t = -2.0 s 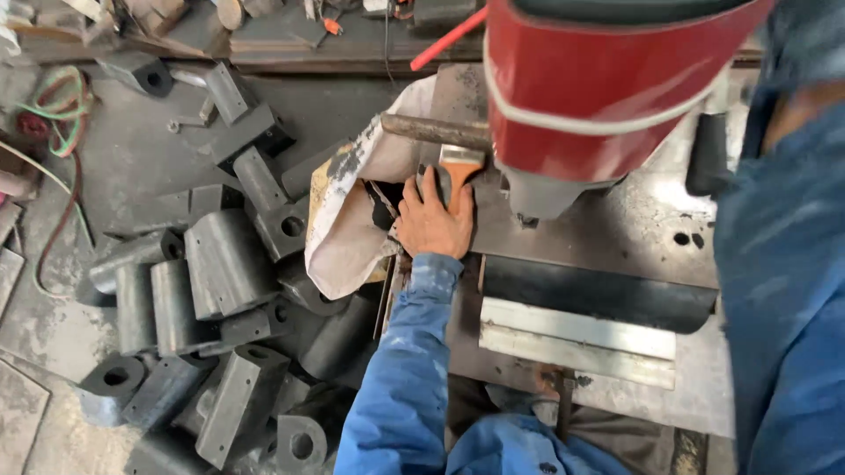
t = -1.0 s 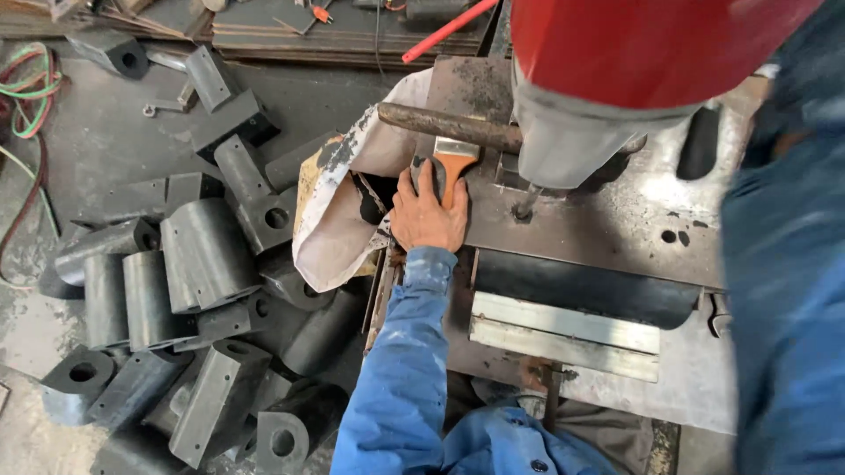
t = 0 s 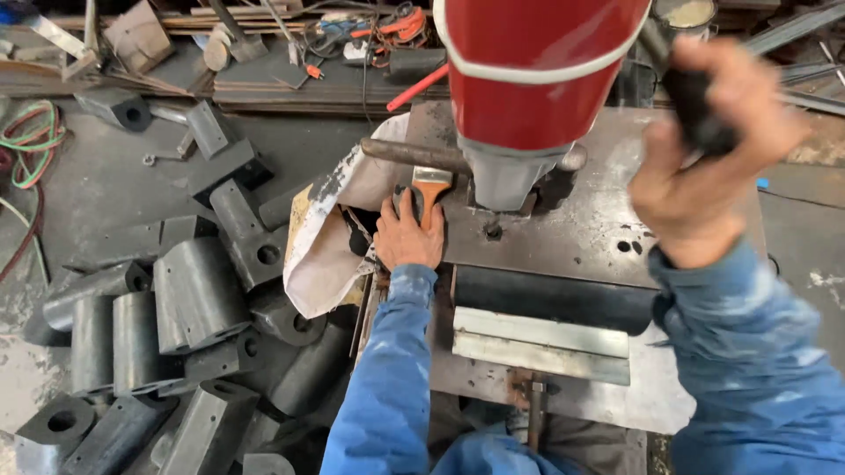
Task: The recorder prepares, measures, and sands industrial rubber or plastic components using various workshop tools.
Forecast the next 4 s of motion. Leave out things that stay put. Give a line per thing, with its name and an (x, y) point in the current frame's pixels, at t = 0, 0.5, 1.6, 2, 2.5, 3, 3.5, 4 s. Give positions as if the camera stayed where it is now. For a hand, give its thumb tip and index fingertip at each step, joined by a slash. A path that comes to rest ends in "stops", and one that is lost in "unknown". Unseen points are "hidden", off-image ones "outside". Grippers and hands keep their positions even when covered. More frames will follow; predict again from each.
steel open-end wrench: (695, 328) (695, 328) (695, 328) (711, 325) (752, 442) outside outside outside
long rusty hex bolt: (535, 413) (535, 413) (535, 413) (535, 413) (540, 435) (563, 442) (557, 436) (568, 457)
drill feed handle with black knobs: (667, 66) (618, 89) (597, 136) (597, 136) hidden hidden hidden hidden
red and grey drill head: (535, 86) (512, 78) (510, 146) (510, 146) hidden hidden hidden hidden
left hand: (437, 205)/(404, 186) (437, 204)/(406, 188) (436, 204)/(409, 187) (476, 346)/(444, 322) outside/(549, 463) (538, 473)/(564, 465) outside/(552, 459) (534, 464)/(568, 472)
right hand: (674, 94)/(735, 64) (651, 4)/(642, 5) (784, 313)/(800, 297) (702, 340)/(731, 327) outside outside outside outside

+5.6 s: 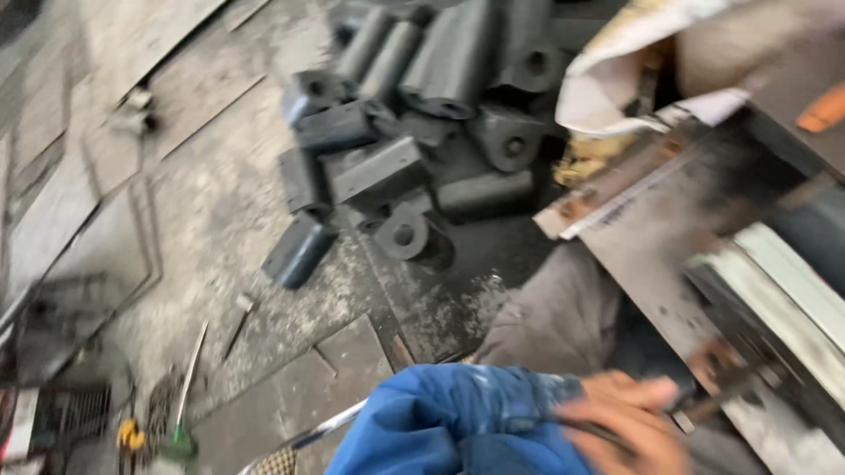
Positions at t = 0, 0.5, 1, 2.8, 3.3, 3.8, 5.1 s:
steel open-end wrench: (601, 433) outside outside outside outside outside outside
long rusty hex bolt: (723, 393) (714, 386) (706, 380) (733, 417) (729, 418) (704, 418) (706, 425)
left hand: (650, 374)/(647, 414) (572, 322)/(571, 348) (712, 403)/(674, 425) (720, 456)/(706, 458) (708, 437)/(691, 470) (679, 426)/(681, 436) (679, 427)/(690, 427)
right hand: outside (766, 331)/(761, 331) outside outside outside outside outside

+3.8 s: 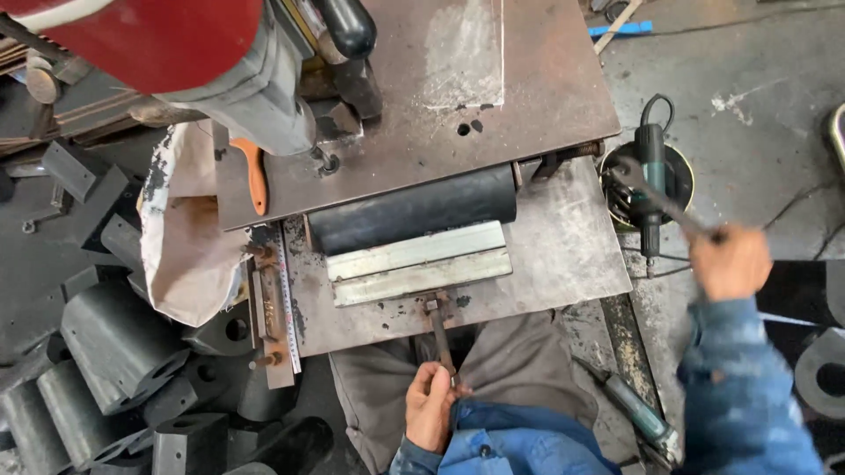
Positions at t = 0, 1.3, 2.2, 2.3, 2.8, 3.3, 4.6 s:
steel open-end wrench: (664, 203) (561, 197) stops
silver block of square tubes: (420, 264) (420, 264) (420, 264) (420, 264) (427, 257) (427, 262) (484, 259)
rusty plate with square tube stub: (528, 172) (528, 172) (528, 172) (527, 176) (538, 269) (566, 124) (581, 78)
left hand: (439, 370)/(450, 369) (434, 376)/(446, 360) (405, 355)/(406, 337) (378, 343)/(371, 325) (347, 287)/(351, 285) (348, 290)/(361, 294) (407, 268)/(412, 279)
right hand: (690, 230)/(706, 237) (600, 148)/(591, 143) (547, 175)/(550, 153) (533, 175)/(534, 150) (561, 282)/(553, 242) (610, 136)/(571, 103) (566, 269)/(574, 248)

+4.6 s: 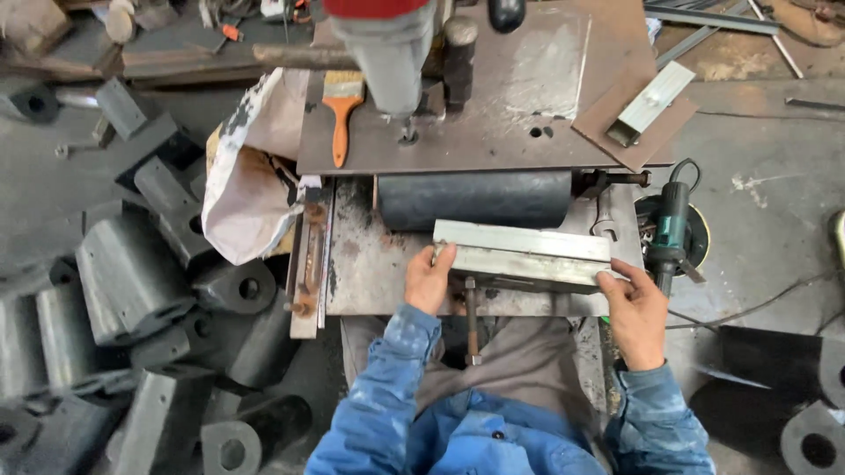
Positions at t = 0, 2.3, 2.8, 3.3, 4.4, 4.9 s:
black rubber fender block: (473, 199) (523, 194) (508, 203) stops
silver block of square tubes: (522, 256) (635, 16) stops
wooden-handled sledge hammer: (454, 61) (454, 61) (454, 61) (480, 76) (556, 242) (525, 246)
drill feed handle with black knobs: (506, 13) hidden outside outside outside outside
red and grey drill head: (385, 42) hidden outside outside outside outside
left hand: (452, 247)/(450, 260) (526, 180)/(524, 167) (518, 101)/(491, 65) (503, 86)/(459, 64) (598, 349)/(583, 293) (544, 381)/(544, 363)

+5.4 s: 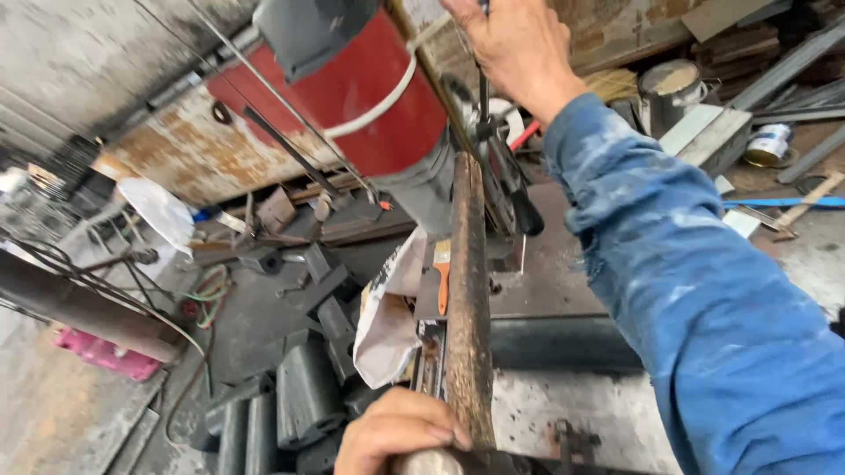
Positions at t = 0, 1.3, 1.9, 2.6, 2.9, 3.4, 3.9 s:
black rubber fender block: (561, 344) (561, 344) (561, 344) (561, 344) (561, 344) (561, 344) (542, 318)
wooden-handled sledge hammer: (469, 330) (527, 92) (533, 59) (485, 74) hidden hidden hidden
drill feed handle with black knobs: (488, 125) (495, 105) (486, 96) (500, 119) (502, 138) (570, 155) hidden
red and grey drill head: (376, 112) (379, 76) (379, 76) (379, 76) (379, 76) (379, 76) hidden
left hand: (445, 468)/(438, 429) (554, 84)/(510, 61) (530, 123)/(520, 83) (542, 209)/(520, 187) (566, 241)/(567, 232) (509, 411)/(501, 389) (537, 420)/(514, 382)
right hand: outside (528, 68)/(532, 80) (561, 46)/(534, 58) (502, 83)/(507, 53) (495, 98)/(495, 71) (611, 270)/(618, 271) (610, 315)/(627, 303)

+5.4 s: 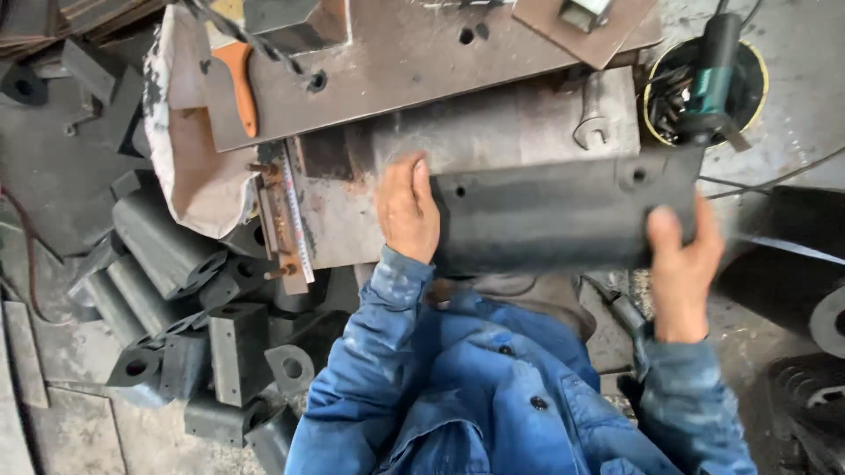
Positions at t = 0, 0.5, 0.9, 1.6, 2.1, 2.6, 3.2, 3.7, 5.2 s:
black rubber fender block: (561, 214) (545, 221) (522, 230) (488, 253) (538, 229) (549, 228) (573, 223) (571, 219) (569, 215)
white measuring tape strip: (298, 218) (298, 218) (298, 218) (301, 211) (259, 287) (554, 173) stops
left hand: (429, 174)/(425, 161) (468, 286)/(451, 251) (314, 271)/(293, 265) (318, 275)/(311, 278) (375, 400)/(375, 384) (368, 266)/(376, 259) (389, 206)/(381, 205) (400, 202)/(403, 197) (396, 205)/(401, 201)
right hand: (661, 215)/(685, 184) (589, 211)/(638, 171) (420, 282)/(399, 243) (419, 265)/(414, 230) (624, 179)/(638, 157) (720, 179)/(732, 145) (734, 156)/(717, 138) (725, 148)/(711, 144) (721, 144)/(708, 138)

